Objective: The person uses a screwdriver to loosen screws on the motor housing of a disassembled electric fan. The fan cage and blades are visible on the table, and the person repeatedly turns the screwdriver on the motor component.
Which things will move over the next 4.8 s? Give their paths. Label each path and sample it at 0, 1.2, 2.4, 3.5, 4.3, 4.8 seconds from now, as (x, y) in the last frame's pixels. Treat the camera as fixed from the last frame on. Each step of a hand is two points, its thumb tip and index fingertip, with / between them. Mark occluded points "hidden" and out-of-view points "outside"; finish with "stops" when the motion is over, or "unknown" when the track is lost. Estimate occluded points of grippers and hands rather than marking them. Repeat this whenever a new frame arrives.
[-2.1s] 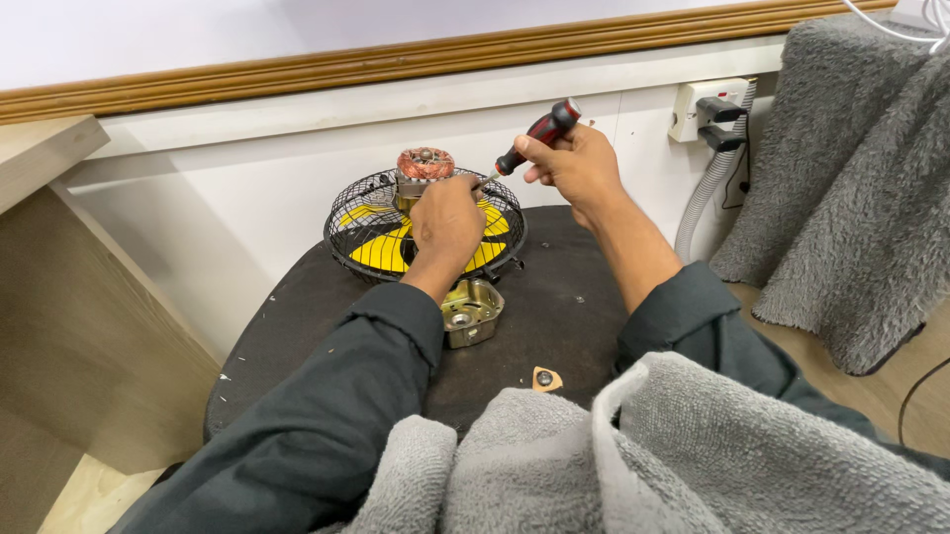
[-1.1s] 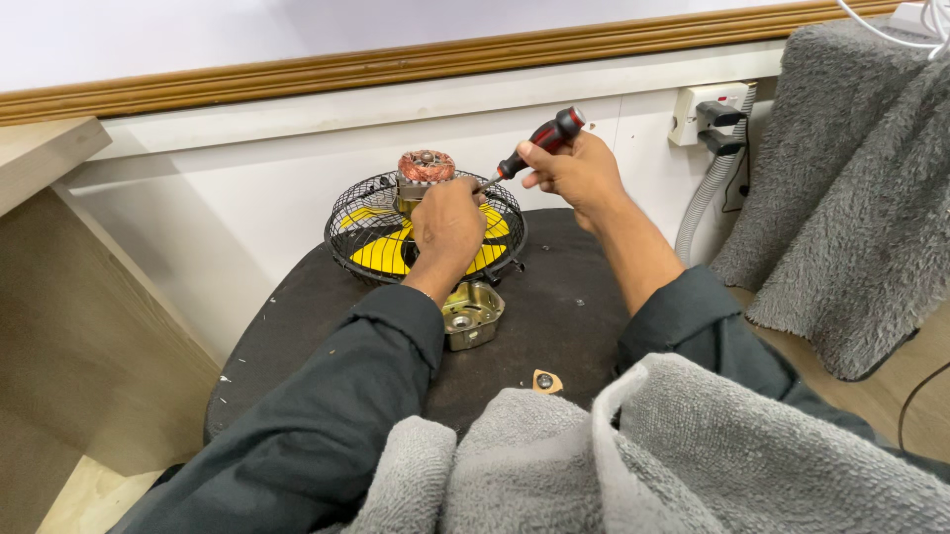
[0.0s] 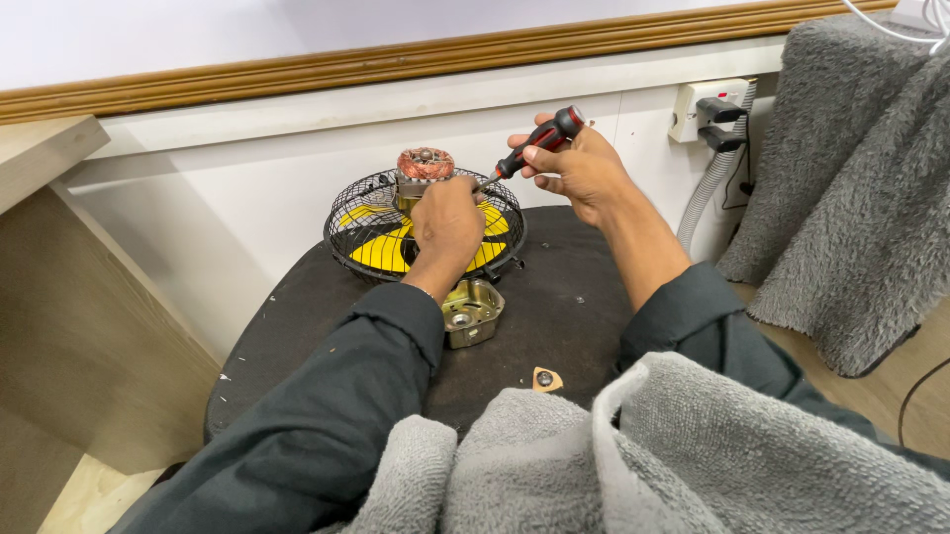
right hand: (529, 147)/(536, 126) (519, 144)/(532, 144) (524, 128)/(542, 152) (518, 142)/(530, 154) (524, 147)/(527, 129) (527, 152)/(524, 142)

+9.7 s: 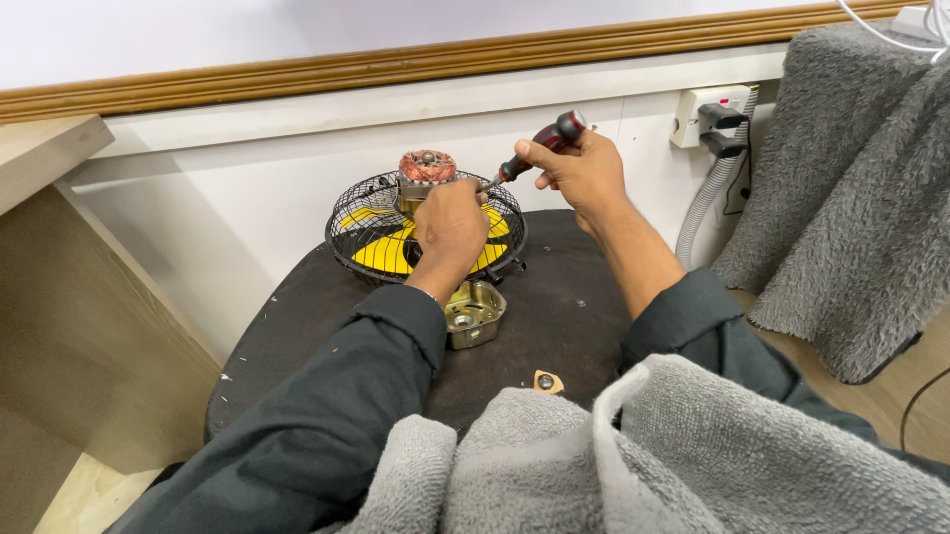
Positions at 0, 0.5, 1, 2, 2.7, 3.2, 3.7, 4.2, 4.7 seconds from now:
right hand: (519, 144)/(536, 149) (518, 141)/(528, 142) (521, 141)/(527, 130) (533, 144)/(544, 118) (522, 139)/(532, 138) (526, 138)/(538, 132) (533, 147)/(542, 119) (529, 147)/(541, 121) (526, 138)/(540, 128)

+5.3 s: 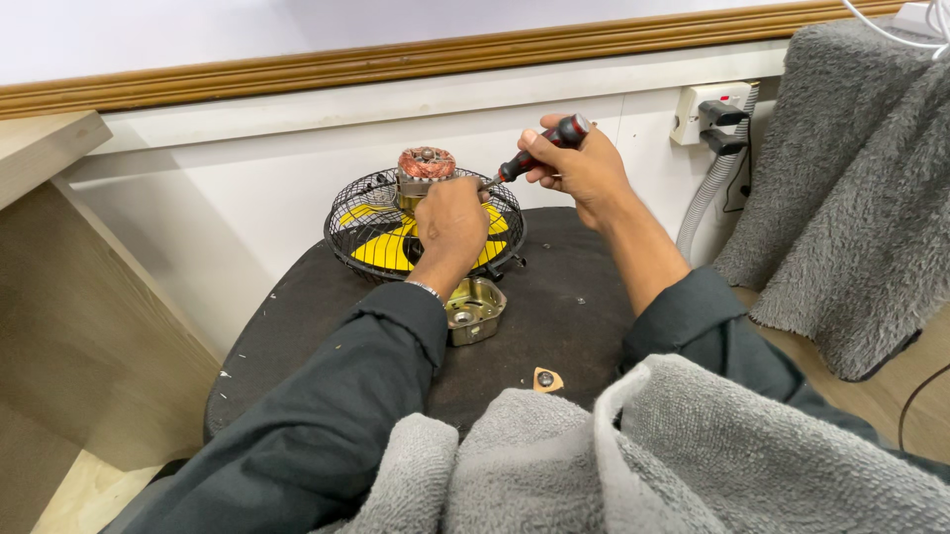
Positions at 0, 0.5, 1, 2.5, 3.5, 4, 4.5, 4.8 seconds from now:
right hand: (529, 134)/(543, 125) (529, 134)/(538, 143) (519, 156)/(532, 140) (534, 142)/(543, 128) (537, 150)/(541, 132) (535, 152)/(541, 126) (532, 150)/(537, 129) (529, 157)/(536, 152)

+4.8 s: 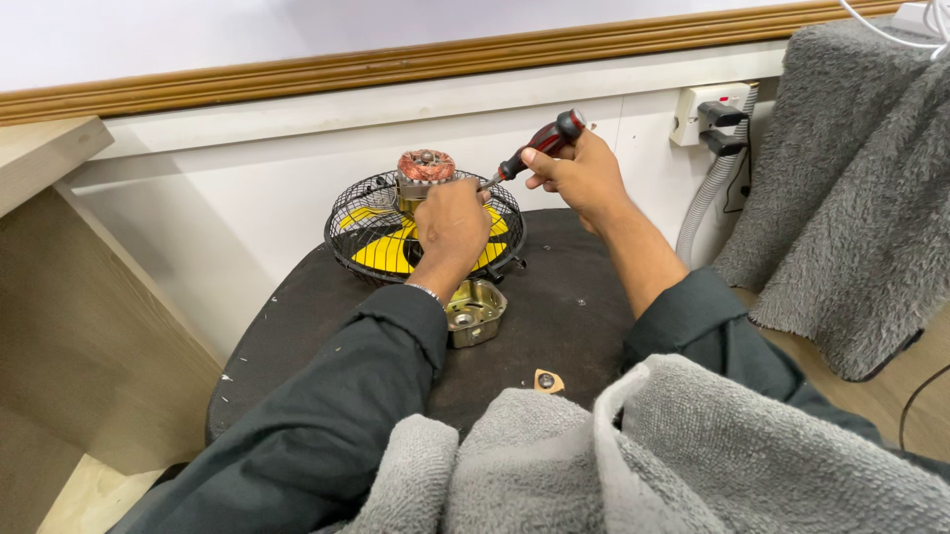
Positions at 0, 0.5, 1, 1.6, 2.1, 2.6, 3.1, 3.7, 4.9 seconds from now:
right hand: (529, 157)/(536, 152) (536, 148)/(547, 123) (533, 143)/(550, 125) (535, 160)/(540, 127) (529, 154)/(537, 131) (528, 141)/(539, 134) (516, 141)/(533, 159) (520, 149)/(534, 159) (525, 149)/(539, 115)

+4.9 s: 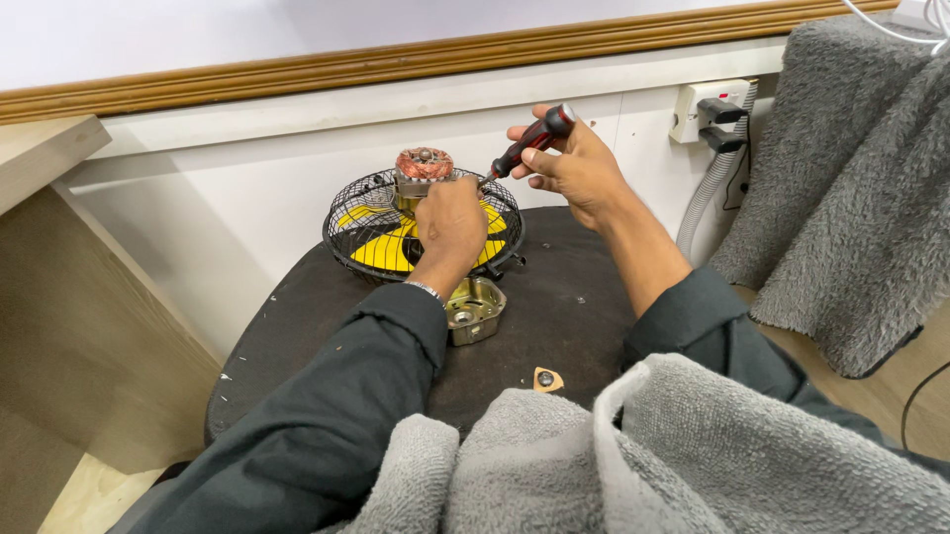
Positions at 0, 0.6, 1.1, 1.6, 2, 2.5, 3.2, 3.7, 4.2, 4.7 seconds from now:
right hand: (524, 149)/(538, 115) (526, 150)/(538, 118) (527, 149)/(537, 128) (520, 148)/(535, 133) (517, 151)/(535, 154) (517, 151)/(536, 148) (527, 153)/(535, 130) (529, 152)/(537, 129) (522, 148)/(534, 133) (511, 151)/(536, 156)

